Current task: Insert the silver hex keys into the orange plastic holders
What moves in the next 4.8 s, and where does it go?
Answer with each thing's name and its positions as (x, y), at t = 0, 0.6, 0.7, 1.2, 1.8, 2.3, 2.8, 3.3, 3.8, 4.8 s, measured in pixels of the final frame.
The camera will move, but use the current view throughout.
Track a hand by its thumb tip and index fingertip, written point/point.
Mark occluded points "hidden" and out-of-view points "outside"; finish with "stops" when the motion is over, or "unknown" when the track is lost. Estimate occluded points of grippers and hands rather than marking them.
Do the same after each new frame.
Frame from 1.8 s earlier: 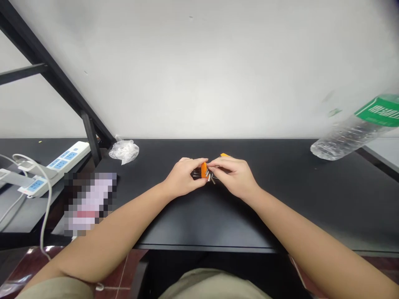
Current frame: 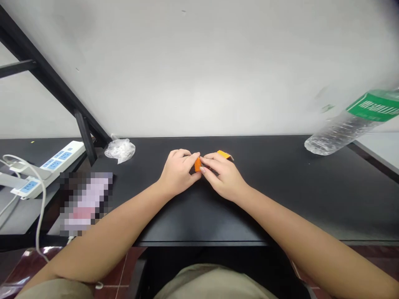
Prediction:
small silver hex key: hidden (211, 172) (211, 173) (208, 160) (208, 160) (208, 159) (206, 159) hidden hidden hidden
tiny silver hex key: hidden hidden hidden (217, 172) (217, 172) hidden hidden hidden (213, 170) (208, 160)
left hand: (200, 170)/(201, 156) (196, 168)/(198, 154) (196, 169)/(199, 155) (202, 177)/(206, 163) (202, 177)/(205, 162) (202, 177)/(205, 161) (201, 174)/(203, 158) (201, 171)/(201, 158) (197, 168)/(198, 154) (203, 178)/(208, 164)
right hand: (204, 169)/(197, 165) (219, 181)/(217, 184) (220, 181)/(218, 184) (217, 159)/(212, 157) (217, 160)/(211, 159) (215, 161)/(210, 159) (212, 161)/(207, 158) (199, 175)/(197, 154) (220, 170)/(218, 171) (213, 161)/(210, 161)

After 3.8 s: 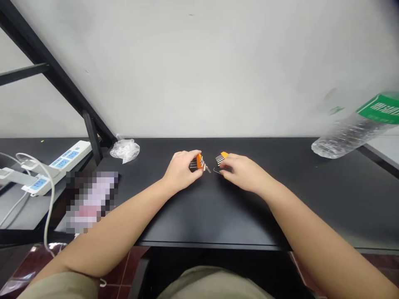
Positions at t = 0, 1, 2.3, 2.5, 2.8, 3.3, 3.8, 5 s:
orange plastic hex key holder: (199, 161) (206, 170) (206, 172) (206, 174) (207, 177) (206, 176) (207, 175) (195, 163)
orange plastic hex key holder: (224, 154) (224, 154) (224, 154) (224, 154) (224, 154) (224, 154) hidden (215, 165)
tiny silver hex key: (216, 171) (212, 161) (212, 165) (211, 167) (210, 170) (209, 169) (212, 166) hidden
left hand: (200, 169)/(202, 154) (207, 178)/(211, 164) (207, 181)/(212, 167) (207, 182)/(213, 168) (209, 186)/(214, 173) (209, 184)/(213, 171) (209, 183)/(213, 169) (200, 170)/(202, 159)
right hand: (223, 171)/(222, 172) (217, 162)/(213, 161) (216, 173)/(206, 168) (217, 172)/(208, 169) (215, 175)/(207, 172) (214, 173)/(206, 170) (211, 169)/(215, 169) (223, 168)/(219, 165)

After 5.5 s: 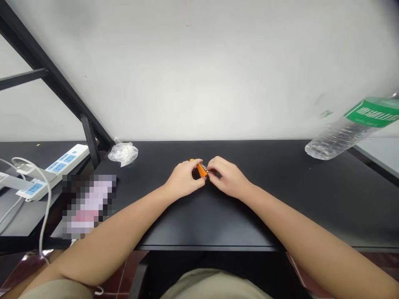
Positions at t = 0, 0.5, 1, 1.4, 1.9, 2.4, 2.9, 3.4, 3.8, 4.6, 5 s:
bunch of large silver hex keys: (206, 170) (209, 170) (211, 172) (211, 174) (213, 172) (216, 173) (213, 177) (212, 164) (217, 170) (229, 168) (229, 168)
left hand: (205, 178)/(205, 164) (203, 179)/(204, 173) (204, 180)/(206, 168) (205, 181)/(208, 170) (206, 181)/(209, 171) (207, 185)/(210, 176) (203, 186)/(206, 179) (202, 179)/(202, 175) (197, 176)/(198, 172) stops
right hand: (212, 175)/(210, 175) (213, 173)/(211, 172) (212, 178)/(210, 175) (210, 170)/(212, 178) (215, 168)/(218, 175) (222, 169)/(224, 174) (219, 173)/(221, 176) (219, 157)/(222, 166) (221, 160)/(227, 166) (232, 161)/(238, 165) (235, 165)/(225, 160)

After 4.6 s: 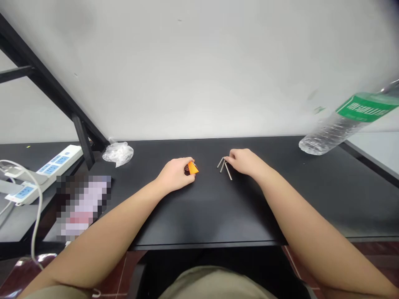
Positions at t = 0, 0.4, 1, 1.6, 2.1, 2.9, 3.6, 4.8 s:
orange plastic hex key holder: (193, 169) (193, 168) (194, 167) (202, 170) (202, 173) (202, 174) (198, 172) (197, 172)
bunch of large silver hex keys: (224, 166) (224, 166) (207, 173) hidden hidden hidden (205, 175) (205, 175)
left hand: (193, 175)/(194, 171) (193, 176)/(194, 171) (193, 174)/(196, 167) (201, 178)/(204, 166) (201, 181)/(203, 171) (203, 181)/(203, 175) (200, 179)/(197, 175) (196, 177)/(196, 171)
right hand: (227, 158)/(233, 163) (230, 163)/(220, 158) (216, 174)/(214, 173) (205, 167)/(203, 169) (205, 169)/(209, 175) (203, 166)/(212, 177) (207, 163)/(205, 165) (204, 164)/(209, 172)

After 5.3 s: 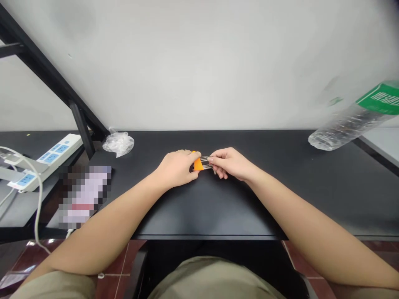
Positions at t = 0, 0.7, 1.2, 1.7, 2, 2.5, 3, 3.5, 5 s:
orange plastic hex key holder: (198, 165) (194, 161) (194, 159) (192, 156) (194, 155) (193, 156) (192, 153) (194, 151) (198, 158)
bunch of small silver hex keys: (206, 159) (217, 158) (216, 160) (214, 162) (214, 162) (209, 162) stops
left hand: (196, 171)/(199, 161) (195, 167)/(199, 157) (196, 166)/(199, 156) (196, 163)/(198, 150) (196, 163)/(198, 151) (197, 163)/(198, 151) (192, 160)/(198, 143) (193, 158)/(198, 143) (197, 165)/(204, 151)
right hand: (207, 159)/(213, 167) (217, 157)/(224, 163) (220, 160)/(228, 166) (222, 161)/(216, 165) (223, 160)/(216, 165) (221, 160)/(216, 165) (212, 170)/(210, 169) (214, 174)/(213, 177) (210, 162)/(209, 159)

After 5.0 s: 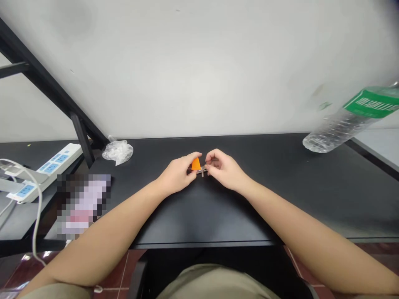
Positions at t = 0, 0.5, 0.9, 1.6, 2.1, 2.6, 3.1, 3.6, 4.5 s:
orange plastic hex key holder: (196, 164) (191, 157) (193, 159) (197, 165) (193, 161) (194, 163) (196, 167) (199, 172) (194, 162)
large silver hex key: (199, 171) (194, 163) (196, 166) (198, 172) (194, 168) (195, 169) (196, 173) (200, 177) (195, 168)
long silver hex key: hidden (207, 181) (209, 156) (203, 168) hidden hidden hidden hidden hidden
medium silver hex key: hidden (204, 170) (204, 170) (205, 170) (206, 170) (208, 165) (203, 166) (203, 170) (199, 161)
left hand: (196, 171)/(203, 158) (193, 165)/(193, 148) (195, 167)/(197, 151) (199, 173)/(203, 157) (194, 170)/(199, 154) (196, 171)/(200, 155) (197, 174)/(202, 158) (200, 178)/(203, 173) (196, 169)/(199, 153)
right hand: (208, 168)/(208, 165) (217, 177)/(216, 177) (222, 159)/(219, 158) (209, 167)/(204, 166) (214, 171)/(211, 171) (220, 171)/(217, 172) (215, 169)/(207, 170) (207, 174)/(201, 172) (216, 170)/(213, 172)

